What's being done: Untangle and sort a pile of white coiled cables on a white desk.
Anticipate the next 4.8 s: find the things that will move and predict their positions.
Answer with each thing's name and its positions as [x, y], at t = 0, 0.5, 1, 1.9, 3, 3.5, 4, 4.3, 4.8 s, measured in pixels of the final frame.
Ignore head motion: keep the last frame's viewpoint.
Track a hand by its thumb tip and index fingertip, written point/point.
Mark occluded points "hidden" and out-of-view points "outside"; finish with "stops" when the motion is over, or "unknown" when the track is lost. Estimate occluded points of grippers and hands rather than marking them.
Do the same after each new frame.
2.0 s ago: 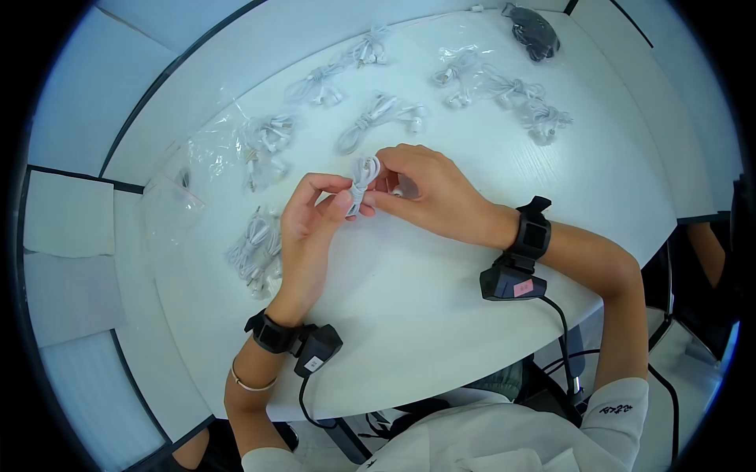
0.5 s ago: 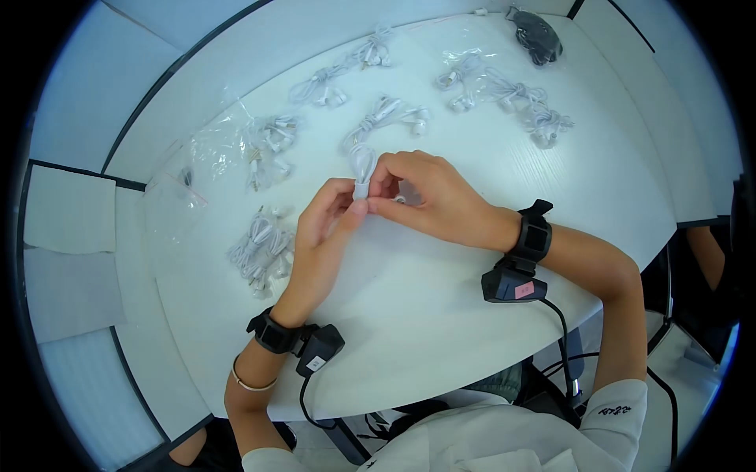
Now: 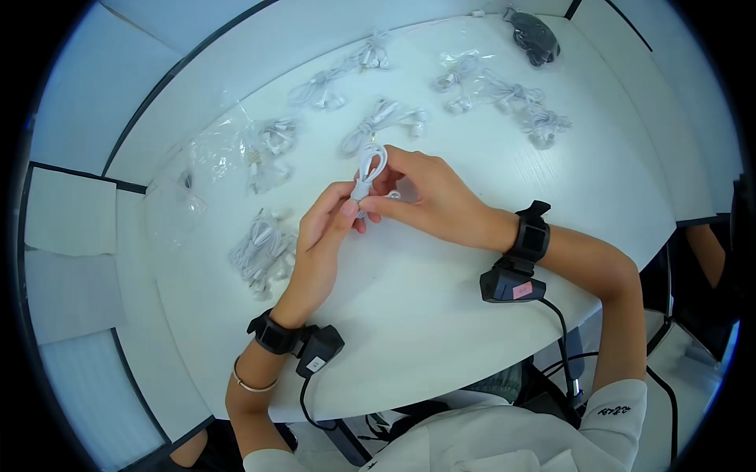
white coiled earphone cable: [363, 189] [367, 194] [371, 195] [379, 209] [384, 206] [376, 200] [370, 191] [374, 204] [363, 191]
left hand: [354, 200]/[372, 190] [353, 199]/[369, 217] [356, 200]/[363, 222] [363, 203]/[367, 219] [355, 205]/[362, 221] [367, 205]/[368, 205] [356, 200]/[368, 208] [374, 208]/[367, 204] [355, 197]/[357, 198]
right hand: [369, 207]/[383, 187] [372, 213]/[373, 193] [372, 202]/[358, 134] [383, 221]/[378, 201] [386, 222]/[384, 203] [379, 213]/[370, 196] [376, 209]/[369, 186] [384, 216]/[372, 200] [372, 209]/[373, 193]

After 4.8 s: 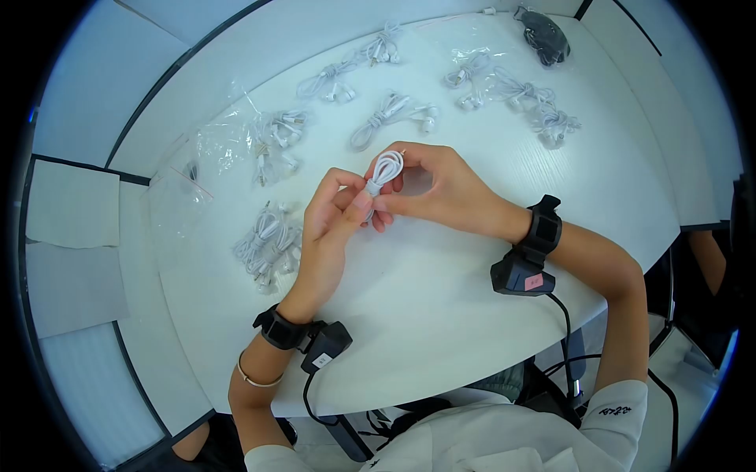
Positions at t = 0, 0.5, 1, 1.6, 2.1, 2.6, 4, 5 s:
white coiled earphone cable: [374, 186] [372, 191] [370, 192] [360, 192] [356, 188] [348, 185] [342, 186] [351, 176]
left hand: [366, 192]/[368, 193] [364, 195]/[367, 189] [369, 196]/[358, 188] [354, 182]/[368, 195] [359, 184]/[365, 185] [357, 184]/[355, 183] [357, 190]/[347, 189] [353, 190]/[353, 178]
right hand: [382, 205]/[384, 188] [384, 208]/[389, 194] [386, 212]/[385, 200] [385, 208]/[382, 201] [387, 203]/[386, 195] [384, 206]/[382, 198] [384, 213]/[385, 207] [383, 214]/[389, 206]

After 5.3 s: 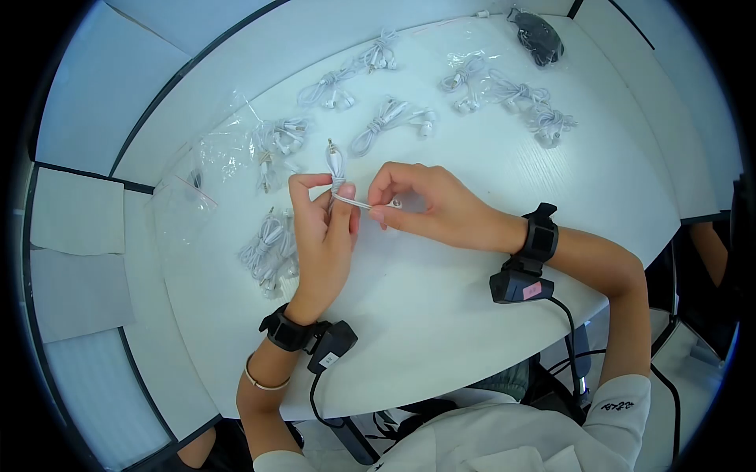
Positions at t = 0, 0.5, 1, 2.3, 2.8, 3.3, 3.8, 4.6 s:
white coiled earphone cable: [338, 182] [373, 194] [389, 218] [373, 198] [369, 193] [371, 196] [370, 195] [356, 189]
left hand: [350, 185]/[333, 180] [368, 201]/[370, 192] [389, 229]/[378, 217] [379, 209]/[369, 187] [373, 203]/[360, 181] [370, 200]/[355, 188] [374, 197]/[367, 188] [357, 196]/[345, 186]
right hand: [379, 218]/[384, 208] [386, 198]/[372, 188] [383, 203]/[378, 202] [392, 196]/[376, 180] [385, 192]/[369, 156] [385, 214]/[368, 191] [384, 206]/[377, 185] [379, 223]/[372, 209]

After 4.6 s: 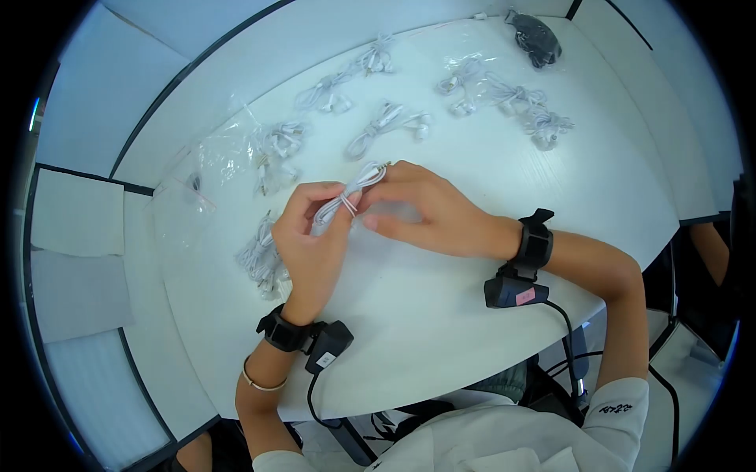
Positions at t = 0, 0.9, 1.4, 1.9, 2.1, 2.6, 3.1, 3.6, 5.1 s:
white coiled earphone cable: [351, 192] [362, 198] [360, 193] [366, 186] [366, 184] [360, 184] [316, 212] [321, 212] [381, 254]
left hand: [352, 199]/[340, 190] [354, 210]/[358, 198] [351, 204]/[353, 197] [368, 208]/[367, 187] [379, 212]/[364, 184] [368, 192]/[366, 181] [323, 212]/[324, 205] [338, 228]/[337, 214] [380, 270]/[364, 263]
right hand: [373, 226]/[366, 212] [372, 221]/[359, 217] [371, 206]/[371, 207] [379, 194]/[383, 197] [381, 192]/[384, 192] [383, 193]/[377, 189] [351, 238]/[355, 228] [358, 231]/[366, 224] [377, 237]/[377, 233]

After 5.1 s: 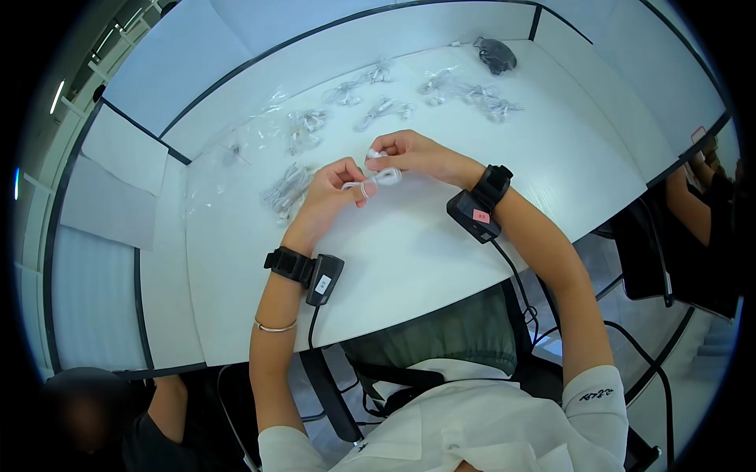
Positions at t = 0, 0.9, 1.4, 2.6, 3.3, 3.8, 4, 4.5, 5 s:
white coiled earphone cable: [374, 179] [361, 174] [364, 169] [345, 164] [345, 165] [355, 151] [357, 150] [359, 155] [359, 161]
left hand: [373, 189]/[362, 187] [367, 184]/[365, 176] [366, 174]/[354, 172] [352, 163]/[342, 166] [353, 165]/[340, 165] [359, 162]/[352, 151] [359, 165]/[353, 153] [346, 157]/[352, 152] [352, 160]/[355, 163]
right hand: [372, 163]/[373, 168] [368, 169]/[361, 159] [375, 154]/[369, 152] [352, 161]/[367, 187] [362, 167]/[363, 163] [365, 154]/[374, 150] [366, 156]/[372, 153] [363, 163]/[369, 161] [367, 166]/[369, 165]

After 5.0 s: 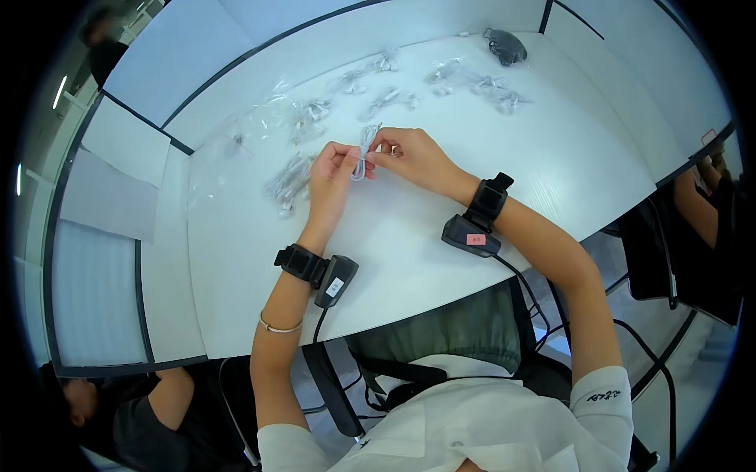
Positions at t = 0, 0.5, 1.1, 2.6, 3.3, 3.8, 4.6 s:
white coiled earphone cable: [364, 151] [362, 147] [350, 144] [351, 143] [396, 177] [373, 161] [371, 160]
left hand: [357, 150]/[360, 153] [365, 161]/[357, 152] [347, 151]/[344, 142] [350, 144]/[354, 146] [392, 185]/[385, 175] [376, 166]/[375, 161] [364, 159]/[366, 156]
right hand: [372, 157]/[375, 155] [368, 154]/[378, 153] [365, 157]/[370, 170] [363, 163]/[363, 180] [379, 154]/[379, 158] [379, 163]/[371, 156] [386, 158]/[376, 162]

